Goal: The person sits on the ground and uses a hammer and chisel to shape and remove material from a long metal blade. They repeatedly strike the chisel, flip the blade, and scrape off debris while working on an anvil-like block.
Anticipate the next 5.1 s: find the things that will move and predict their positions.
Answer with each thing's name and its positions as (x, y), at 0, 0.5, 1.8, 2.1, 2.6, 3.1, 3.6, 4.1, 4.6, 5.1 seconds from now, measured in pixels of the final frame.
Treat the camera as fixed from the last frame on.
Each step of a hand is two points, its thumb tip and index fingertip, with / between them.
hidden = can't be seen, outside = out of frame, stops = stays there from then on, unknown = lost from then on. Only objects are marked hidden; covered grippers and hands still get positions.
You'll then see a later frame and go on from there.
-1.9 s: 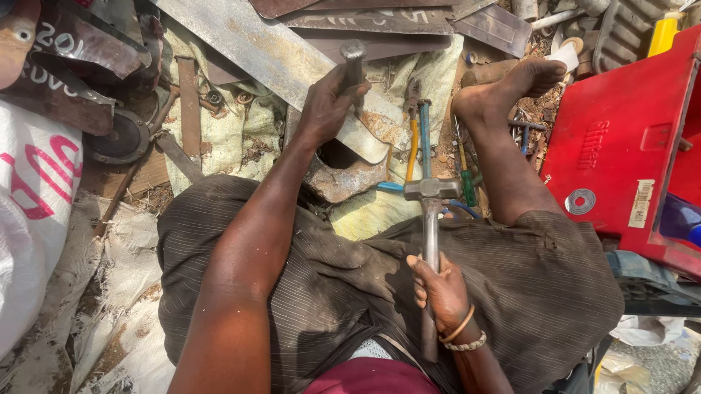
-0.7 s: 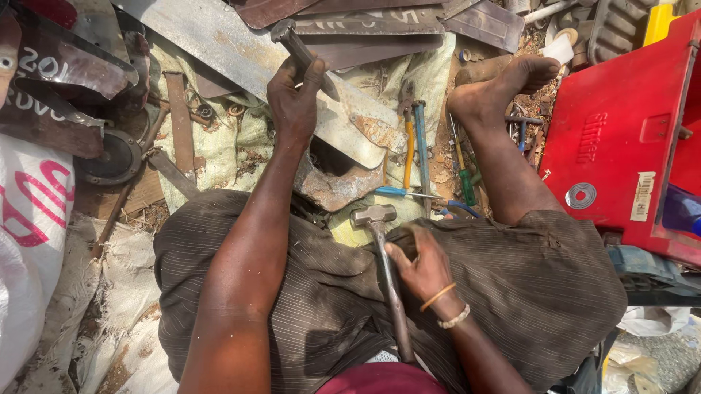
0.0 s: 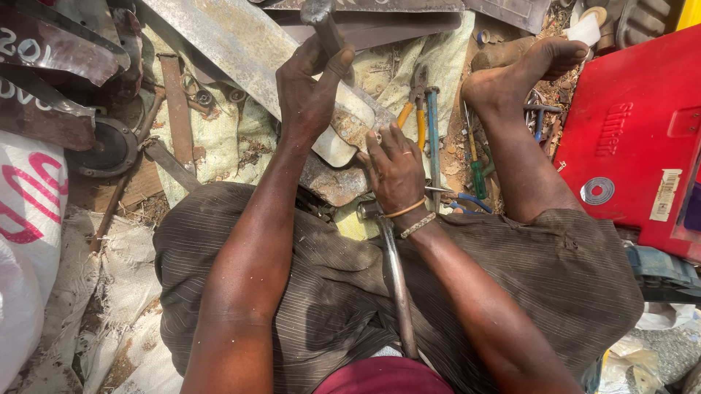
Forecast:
steel hammer: (395, 269) (395, 269) (391, 270) (394, 272) (396, 271) (432, 261) (441, 129) (602, 127) (661, 127) (411, 277)
steel chisel: (330, 38) (351, 62) (369, 74) (360, 69) (358, 64) (383, 89) (377, 88) (396, 80) (390, 79) (330, 56)
long silver metal blade: (252, 53) (233, 48) (259, 54) stops
left hand: (351, 54)/(345, 46) (367, 89)/(362, 74) (377, 96)/(373, 78) (369, 87)/(365, 61) (369, 87)/(366, 64) (381, 103)/(385, 75) (384, 111)/(380, 87) (393, 100)/(391, 72) (389, 100)/(387, 81) (347, 67)/(348, 64)
right hand: (361, 151)/(369, 127) (369, 149)/(375, 122) (377, 237)/(395, 216) (379, 272)/(396, 240) (384, 267)/(390, 241) (420, 249)/(423, 224) (455, 125)/(472, 93) (448, 163)/(464, 147) (462, 122)/(483, 114) (392, 273)/(402, 269)

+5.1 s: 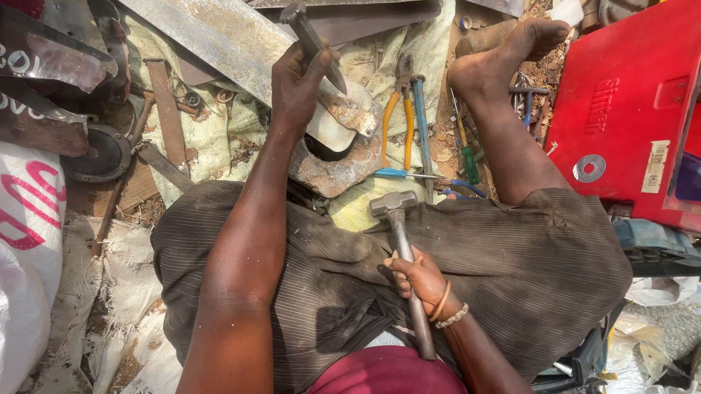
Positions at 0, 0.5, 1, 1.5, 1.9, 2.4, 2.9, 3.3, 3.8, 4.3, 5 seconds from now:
steel hammer: (406, 263) (405, 261) (647, 115) (411, 270) (418, 248) (416, 255) stops
steel chisel: (314, 48) (353, 59) (376, 70) (340, 53) (371, 86) (375, 101) (375, 91) (373, 88) (379, 110) (385, 105) (347, 87)
light blue handled screwdriver: (403, 174) (403, 174) (403, 174) (403, 174) (403, 174) (403, 174) (430, 172) (438, 162) (481, 173) (423, 167) (410, 194)
left hand: (332, 57)/(334, 55) (362, 78)/(361, 60) (378, 96)/(374, 76) (360, 66)/(360, 55) (386, 100)/(376, 84) (393, 106)/(379, 102) (377, 87)/(378, 92) (375, 85)/(368, 84) (391, 112)/(364, 105) (399, 103)/(363, 104) (354, 67)/(318, 77)
right hand: (389, 261)/(398, 257) (384, 259)/(393, 258) (458, 68)/(470, 58) (396, 270)/(402, 265) (405, 196)/(423, 173) (409, 149)/(415, 133) (422, 177)/(419, 176) (430, 167)/(439, 161) (466, 192)/(481, 176) (415, 176)/(424, 168) (449, 170)/(448, 168)

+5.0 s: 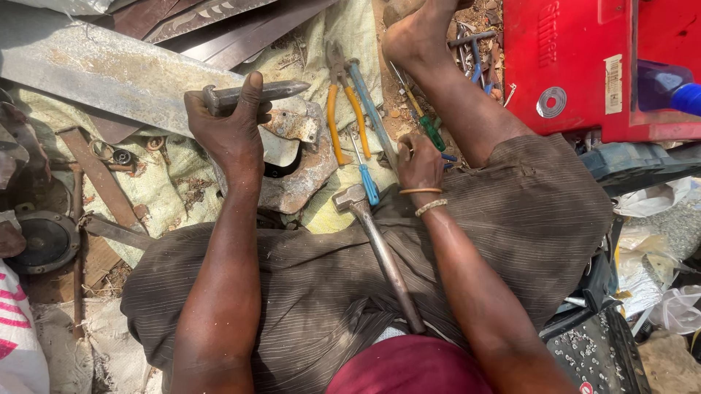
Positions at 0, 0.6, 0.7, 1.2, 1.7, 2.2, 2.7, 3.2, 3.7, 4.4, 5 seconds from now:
steel hammer: (380, 250) (380, 250) (380, 250) (380, 250) (380, 250) (380, 250) (380, 250) (380, 250) (370, 257) (434, 189) (583, 31)
steel chisel: (255, 94) (257, 92) (256, 89) (242, 88) (238, 75) (260, 75) (273, 77) (283, 79) (285, 83) (290, 82) (296, 85)
long silver metal blade: (131, 74) (131, 74) (131, 74) (131, 74) (111, 78) (130, 89) (126, 94) (125, 104) (59, 111) stops
left hand: (251, 73)/(223, 93) (258, 75)/(225, 93) (257, 76)/(224, 93) (241, 69)/(216, 87) (233, 73)/(223, 78) (276, 84)/(272, 71) (291, 89)/(286, 69) (296, 94)/(290, 71) (295, 93)/(290, 63) (299, 98)/(296, 77) (306, 97)/(304, 68)
right hand: (402, 143)/(401, 140) (400, 146)/(405, 139) (400, 142)/(403, 139) (340, 132)/(345, 123) (305, 133)/(318, 101) (309, 128)/(317, 97) (305, 130)/(315, 95) (305, 128)/(315, 95) (360, 242)/(371, 232) (411, 9)/outside (397, 29)/(408, 16)

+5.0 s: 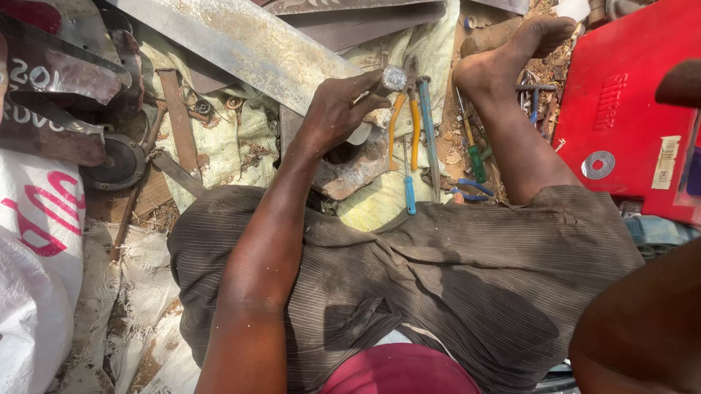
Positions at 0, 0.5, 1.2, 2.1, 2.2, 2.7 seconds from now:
steel hammer: (681, 84) (449, 239) (552, 167) (654, 179) (638, 158) (404, 262)
steel chisel: (379, 88) (334, 76) (362, 74) (374, 87) (373, 89) (326, 68)
left hand: (386, 100)/(390, 75) (340, 61)/(339, 53) (367, 83)/(371, 78) (380, 103)/(382, 93) (379, 102)/(381, 92) (324, 60)/(326, 58)
right hand: (482, 60)/(496, 51) (423, 243)/(434, 243) (495, 203)/(507, 202) (512, 52)/(530, 62) (450, 91)/(466, 90) (383, 257)/(391, 257)

